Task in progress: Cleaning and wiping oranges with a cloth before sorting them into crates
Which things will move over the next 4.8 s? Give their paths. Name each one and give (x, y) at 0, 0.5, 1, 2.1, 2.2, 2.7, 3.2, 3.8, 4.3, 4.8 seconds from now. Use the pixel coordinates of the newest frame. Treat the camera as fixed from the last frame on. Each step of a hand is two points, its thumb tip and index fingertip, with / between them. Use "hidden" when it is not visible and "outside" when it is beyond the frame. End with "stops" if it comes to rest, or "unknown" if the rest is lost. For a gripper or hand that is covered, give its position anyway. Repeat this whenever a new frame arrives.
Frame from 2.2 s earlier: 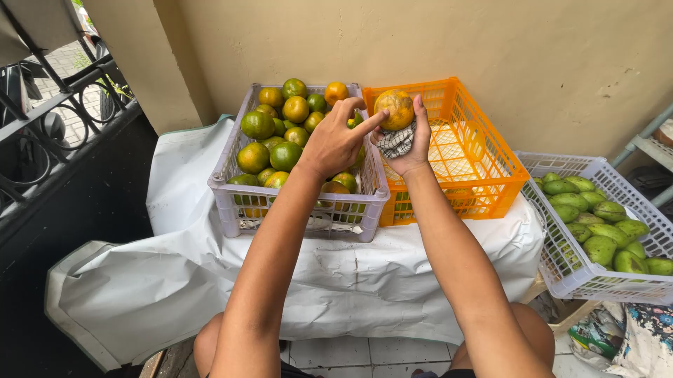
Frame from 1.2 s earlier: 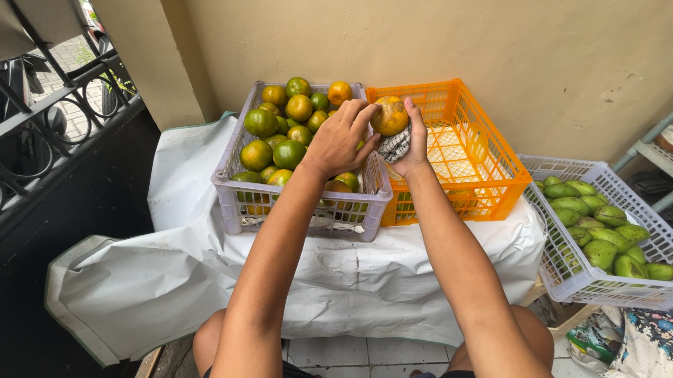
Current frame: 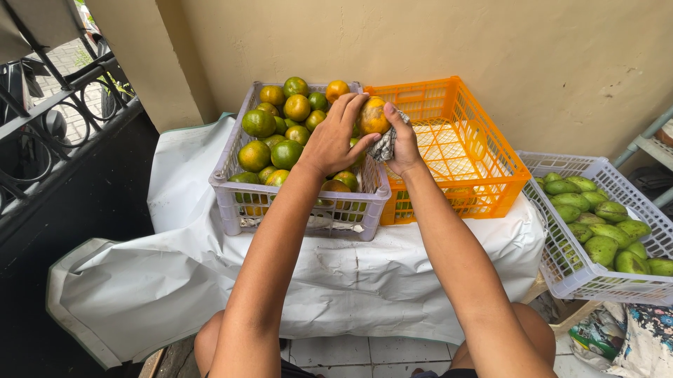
yellow-orange citrus with brown blemishes: (375, 117) (368, 116) (374, 124) (360, 121) (360, 122) (365, 122) (390, 113) (474, 138) (473, 156) (473, 173)
checkered cloth: (386, 142) (386, 123) (388, 136) (381, 137) (382, 133) (384, 137) (401, 129) (494, 136) (469, 170) (470, 163)
left hand: (377, 133)/(367, 94) (370, 132)/(363, 94) (372, 144)/(374, 105) (370, 144)/(348, 107) (362, 145)/(350, 107) (367, 140)/(354, 112) (352, 159)/(346, 163) (350, 168)/(348, 166) (351, 169)/(344, 172) (349, 172)/(343, 174)
right hand: (388, 101)/(374, 105) (395, 98)/(386, 97) (388, 98)/(388, 108) (380, 108)/(375, 111) (370, 111)/(372, 110) (382, 104)/(374, 107) (390, 103)/(400, 102) (473, 149)/(477, 122) (486, 180)/(466, 173) (491, 177)/(465, 164)

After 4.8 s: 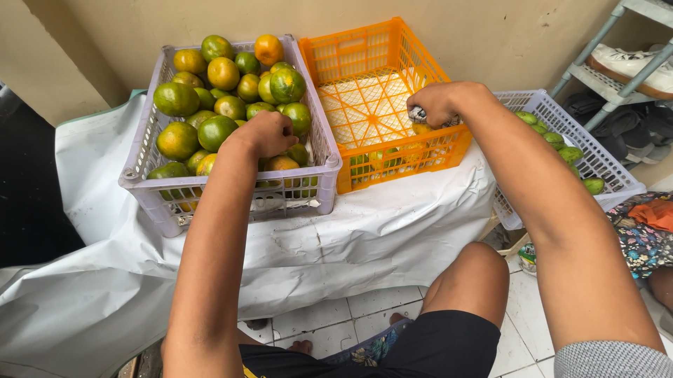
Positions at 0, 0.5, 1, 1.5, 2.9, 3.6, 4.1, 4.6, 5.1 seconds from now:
yellow-orange citrus with brown blemishes: (423, 125) (422, 127) (422, 128) (421, 120) (385, 113) (341, 137) stops
checkered cloth: (419, 113) (416, 122) (417, 119) (418, 107) (392, 106) (353, 130) (356, 115) (378, 69) (369, 94)
left hand: (291, 141)/(285, 143) (294, 144)/(286, 146) (295, 146)/(285, 147) (289, 151)/(286, 146) (293, 148)/(284, 149) (295, 148)/(287, 148) (294, 147)/(285, 148) (300, 163)/(291, 159) (301, 168)/(301, 167)
right hand: (440, 127)/(413, 116) (436, 129)/(414, 123) (440, 126)/(417, 120) (430, 130)/(429, 111) (386, 132)/(389, 102) (340, 147)/(341, 127) (340, 120)/(338, 109) (370, 42)/(375, 55) (356, 81)/(365, 84)

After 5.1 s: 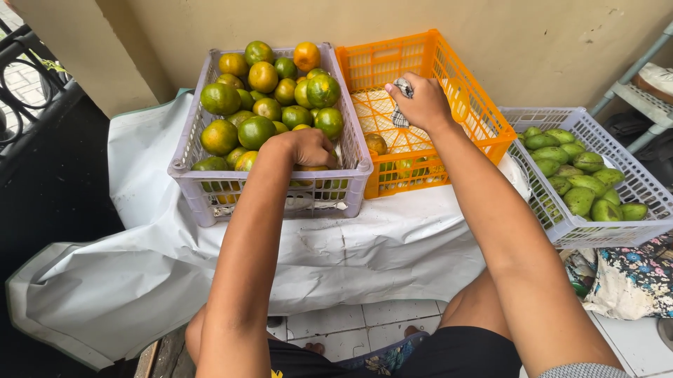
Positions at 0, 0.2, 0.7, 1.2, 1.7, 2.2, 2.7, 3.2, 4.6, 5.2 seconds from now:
checkered cloth: (403, 102) (401, 104) (403, 101) (361, 107) (332, 100) (349, 87) (320, 86) (344, 106) (347, 91) (346, 90)
green-orange citrus: (312, 169) (312, 169) (305, 170) (302, 108) (312, 75) (319, 88) (314, 92) (330, 93) (329, 95) (321, 89)
left hand: (333, 168)/(332, 167) (338, 168)/(337, 169) (333, 170)/(329, 172) (253, 50)/(304, 82) (299, 86)/(306, 53) (325, 102)/(310, 81) (315, 104)/(312, 75) (334, 110)/(327, 74) (317, 112)/(332, 79) (331, 108)/(314, 66)
right hand: (391, 88)/(399, 92) (391, 91)/(400, 94) (395, 89)/(403, 93) (335, 119)/(341, 80) (319, 89)/(326, 67) (342, 73)/(359, 70) (307, 96)/(306, 68) (348, 66)/(331, 85) (345, 61)/(340, 60) (339, 67)/(337, 69)

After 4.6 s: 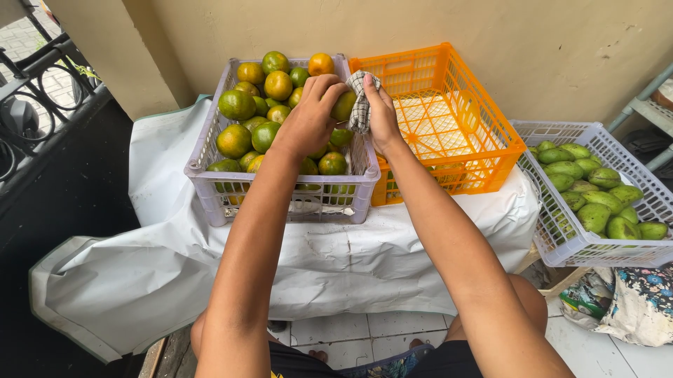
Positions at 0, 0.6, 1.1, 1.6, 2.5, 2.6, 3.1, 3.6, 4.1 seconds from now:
checkered cloth: (361, 101) (360, 100) (342, 114) (363, 103) (363, 105) (363, 105) (367, 102) (356, 107) (355, 108)
green-orange citrus: (343, 105) (336, 99) (331, 94) (342, 106) (338, 100) (338, 100) (342, 96) (329, 92) (328, 91)
left hand: (331, 121)/(347, 89) (344, 117)/(329, 77) (327, 118)/(320, 78) (338, 129)/(342, 88) (334, 107)/(330, 82) (332, 106)/(331, 81) (330, 105)/(321, 83) (340, 110)/(319, 83) (337, 107)/(317, 74)
right hand: (360, 73)/(355, 72) (353, 78)/(352, 81) (331, 119)/(322, 103) (360, 86)/(354, 79) (359, 90)/(353, 90) (359, 90)/(354, 89) (364, 87)/(360, 86) (343, 100)/(346, 77) (341, 103)/(344, 77)

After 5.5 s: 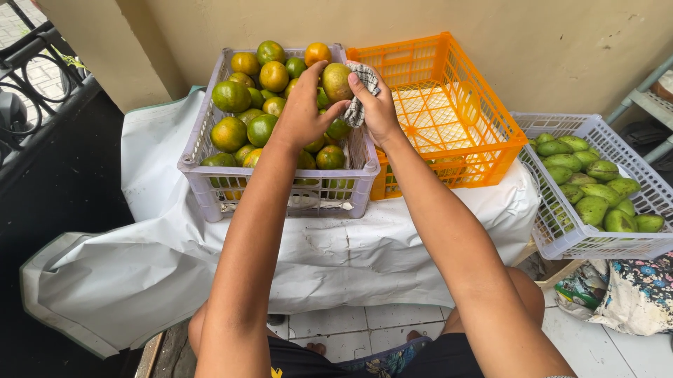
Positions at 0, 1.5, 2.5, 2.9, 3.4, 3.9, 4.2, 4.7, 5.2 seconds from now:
checkered cloth: (360, 92) (358, 95) (360, 93) (343, 96) (360, 89) (348, 84) (354, 89) (356, 97) (344, 85)
green-orange citrus: (338, 82) (334, 81) (335, 88) (329, 101) (343, 90) (330, 90) (336, 96) (335, 83) (325, 85)
left hand: (345, 104)/(323, 62) (342, 105)/(321, 62) (338, 109)/(324, 72) (341, 112)/(333, 90) (342, 113)/(340, 71) (336, 108)/(322, 74) (335, 117)/(332, 80) (339, 100)/(323, 64) (330, 102)/(318, 64)
right hand: (353, 77)/(347, 65) (355, 74)/(353, 77) (366, 70)/(356, 71) (333, 104)/(324, 94) (371, 66)/(346, 67) (345, 83)/(336, 61) (353, 74)/(339, 61) (365, 71)/(348, 75) (340, 93)/(329, 65)

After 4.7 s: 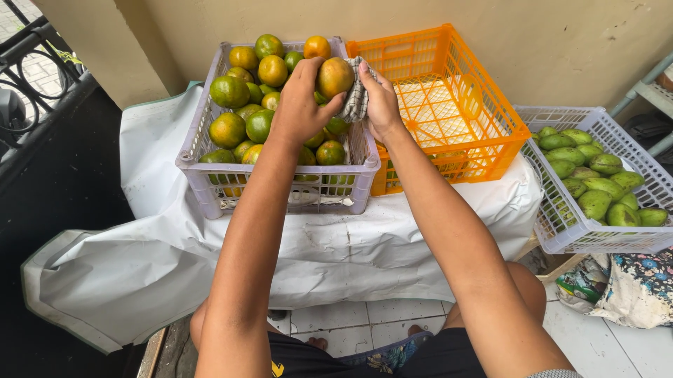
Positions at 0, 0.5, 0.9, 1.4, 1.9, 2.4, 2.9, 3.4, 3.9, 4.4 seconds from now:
checkered cloth: (356, 91) (344, 80) (354, 86) (355, 89) (362, 93) (354, 93) (353, 85) (350, 83) (359, 86) (345, 77)
green-orange citrus: (335, 78) (325, 80) (336, 86) (338, 78) (348, 86) (335, 76) (336, 80) (332, 85) (339, 82) (330, 89)
left hand: (339, 95)/(323, 59) (330, 97)/(317, 59) (334, 110)/(335, 68) (343, 90)/(326, 58) (344, 104)/(347, 66) (332, 100)/(330, 53) (333, 102)/(330, 61) (337, 101)/(326, 66) (340, 104)/(336, 59) (337, 106)/(333, 67)
right hand: (366, 65)/(349, 70) (340, 88)/(328, 59) (354, 71)/(344, 49) (362, 67)/(349, 53) (369, 64)/(349, 60) (359, 69)/(346, 54) (356, 72)/(347, 48) (348, 78)/(340, 53) (362, 68)/(350, 47) (342, 91)/(328, 67)

